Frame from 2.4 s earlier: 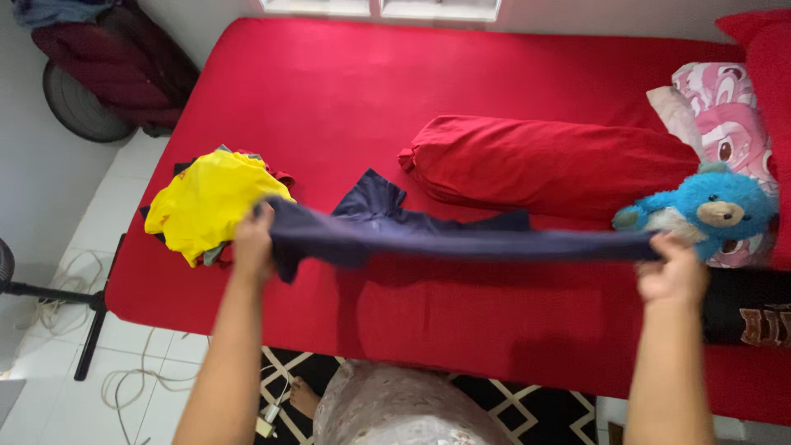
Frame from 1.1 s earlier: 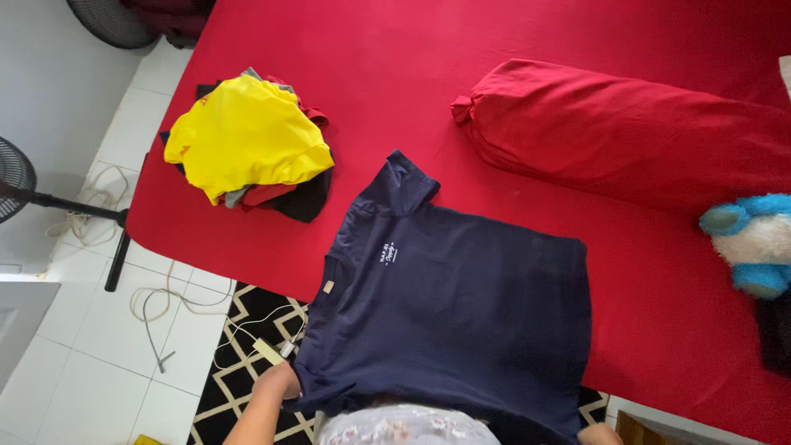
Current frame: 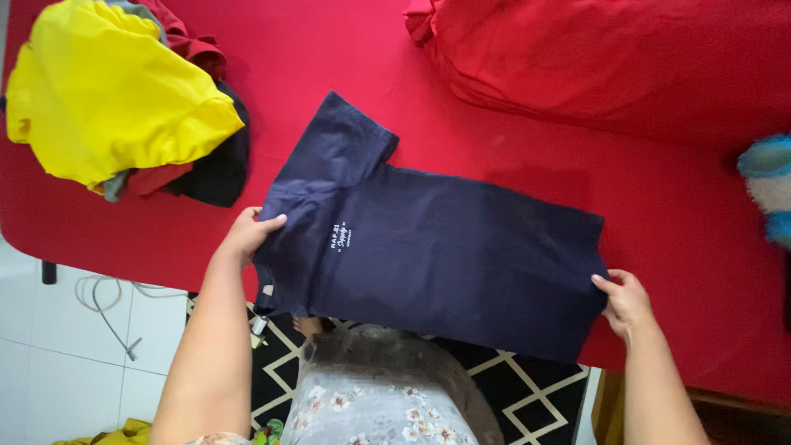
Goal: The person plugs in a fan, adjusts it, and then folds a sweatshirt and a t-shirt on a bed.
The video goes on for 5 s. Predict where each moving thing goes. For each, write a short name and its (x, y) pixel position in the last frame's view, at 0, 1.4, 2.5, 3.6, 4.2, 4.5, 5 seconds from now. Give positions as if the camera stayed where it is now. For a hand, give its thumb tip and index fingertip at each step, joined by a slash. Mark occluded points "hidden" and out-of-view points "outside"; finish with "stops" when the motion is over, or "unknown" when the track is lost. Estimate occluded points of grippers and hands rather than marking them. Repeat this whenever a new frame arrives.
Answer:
navy blue t-shirt: (439, 253) (497, 180) (440, 235) (418, 230) (402, 221) (419, 229) (428, 240)
left hand: (283, 221)/(272, 215) outside (213, 294)/(212, 288) (244, 297)/(239, 290) (243, 292)/(227, 283) (231, 288)/(223, 271) (255, 196)/(246, 194)
right hand: (595, 277)/(603, 270) outside (625, 335)/(634, 338) (349, 207)/(344, 195) (344, 294)/(341, 291) (377, 319)/(360, 304) (510, 238)/(511, 222)

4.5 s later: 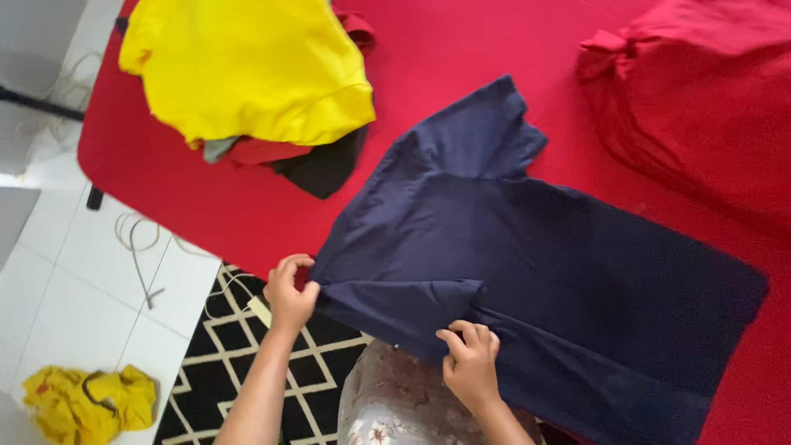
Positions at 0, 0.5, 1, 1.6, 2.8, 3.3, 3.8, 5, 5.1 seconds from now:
navy blue t-shirt: (525, 278) (525, 288) (538, 280) (529, 311) (526, 336) (516, 340) (518, 328) stops
left hand: (314, 280)/(310, 260) (354, 188)/(344, 184) (417, 132)/(409, 107) (357, 193)/(351, 188) (366, 246)/(359, 233) (363, 284)/(358, 276) (345, 192)/(321, 175) (425, 292)/(432, 271) (446, 300)/(446, 266)
right hand: (453, 355)/(441, 336) (616, 313)/(621, 296) (729, 274)/(755, 252) (739, 377)/(728, 366) (462, 281)/(473, 278) (467, 303)/(477, 292) (631, 344)/(669, 327) (685, 406)/(720, 414) (669, 395)/(713, 418)

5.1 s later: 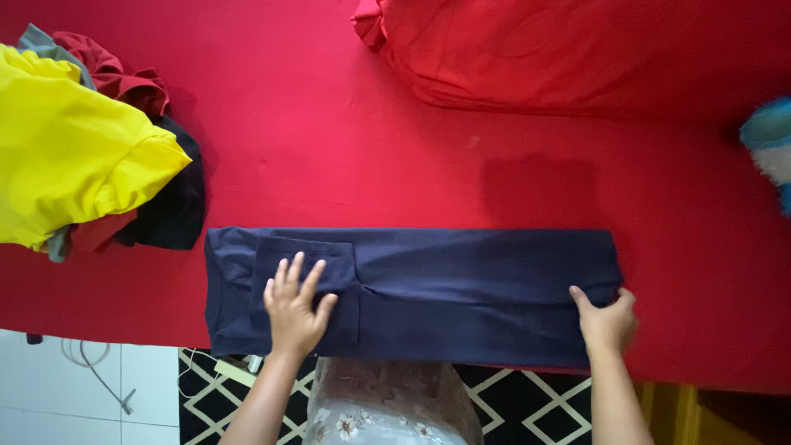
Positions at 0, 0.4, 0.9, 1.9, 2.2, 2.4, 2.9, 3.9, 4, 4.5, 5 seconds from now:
navy blue t-shirt: (414, 297) (397, 299) (319, 294) (308, 292) (297, 293) (294, 294) (304, 292) (247, 289) (238, 286) (257, 292) (248, 285)
left hand: (334, 297)/(320, 266) (360, 316)/(339, 272) (324, 302)/(328, 283) (229, 300)/(215, 280) (220, 346)/(191, 292) (186, 340)/(176, 300) (331, 329)/(311, 291) (241, 292)/(281, 270) (203, 294)/(254, 277) (222, 326)/(233, 308) (213, 335)/(182, 308)
right hand: (575, 292)/(619, 295) (527, 292)/(544, 285) (343, 326)/(353, 300) (400, 284)/(404, 273) (348, 322)/(347, 279) (372, 315)/(396, 268) (394, 335)/(407, 286) (254, 342)/(271, 272) (215, 357)/(232, 280) (299, 314)/(294, 284) (264, 313)/(248, 278)

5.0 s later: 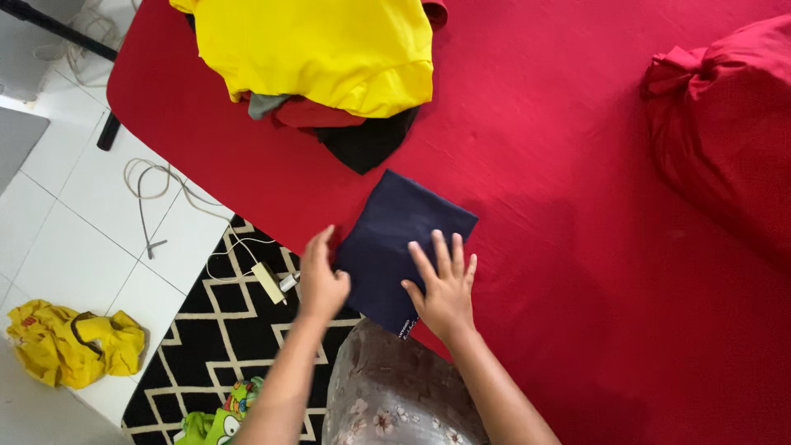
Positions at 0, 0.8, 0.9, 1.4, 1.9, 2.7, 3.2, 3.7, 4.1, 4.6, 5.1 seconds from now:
navy blue t-shirt: (403, 247) (430, 277) (479, 330) outside outside outside outside outside outside outside outside
left hand: (340, 267)/(331, 226) (389, 277)/(434, 290) (412, 296)/(448, 311) outside outside outside outside outside outside outside outside
right hand: (404, 283)/(414, 245) (417, 352)/(431, 318) (431, 412)/(456, 364) outside outside outside outside outside outside outside outside

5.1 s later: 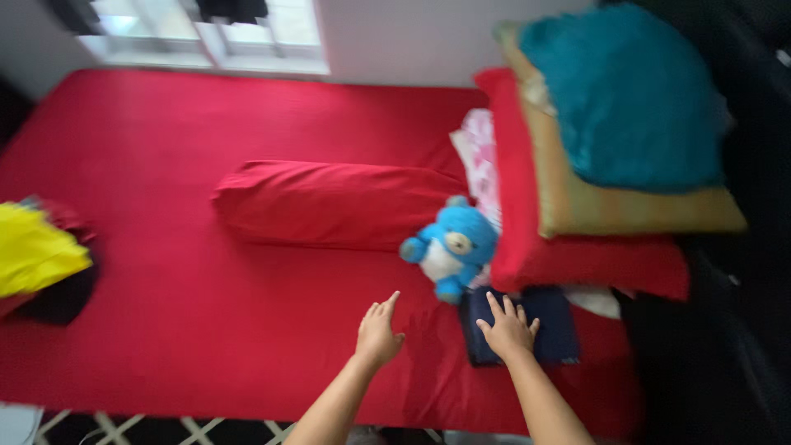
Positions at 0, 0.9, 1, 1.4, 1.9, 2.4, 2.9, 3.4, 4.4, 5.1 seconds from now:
navy blue t-shirt: (525, 326) hidden hidden hidden hidden hidden hidden hidden (220, 349) (220, 349)
bright yellow t-shirt: (35, 250) (35, 250) (35, 250) (35, 250) (53, 238) outside outside outside (0, 311) (87, 310)
left hand: (400, 337)/(394, 289) outside outside outside outside outside outside outside outside outside
right hand: (479, 323)/(491, 293) (89, 363)/(76, 326) (75, 369)/(61, 334) (55, 332)/(52, 309) (98, 284)/(102, 270) outside outside outside/(27, 163) (72, 295)/(62, 290) (247, 264)/(236, 259)

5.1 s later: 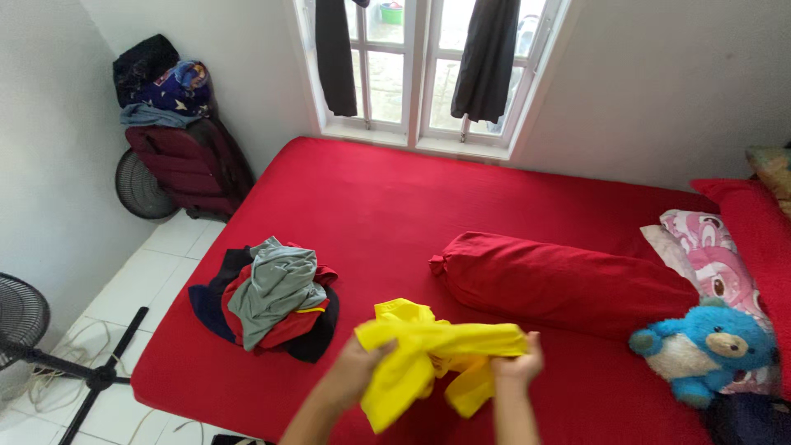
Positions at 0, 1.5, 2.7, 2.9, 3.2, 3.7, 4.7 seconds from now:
bright yellow t-shirt: (426, 352) (419, 309) (410, 349) (411, 351) (414, 373) (455, 306) (438, 399)
left hand: (392, 338)/(396, 321) (284, 238)/(291, 240) (270, 305)/(277, 309) (281, 309)/(287, 312) (299, 400)/(297, 390) (303, 251)/(302, 246) outside/(292, 440)
right hand: (537, 334)/(522, 327) (626, 339)/(626, 335) (618, 391)/(624, 382) (612, 411)/(630, 406) outside (673, 319)/(663, 313) outside

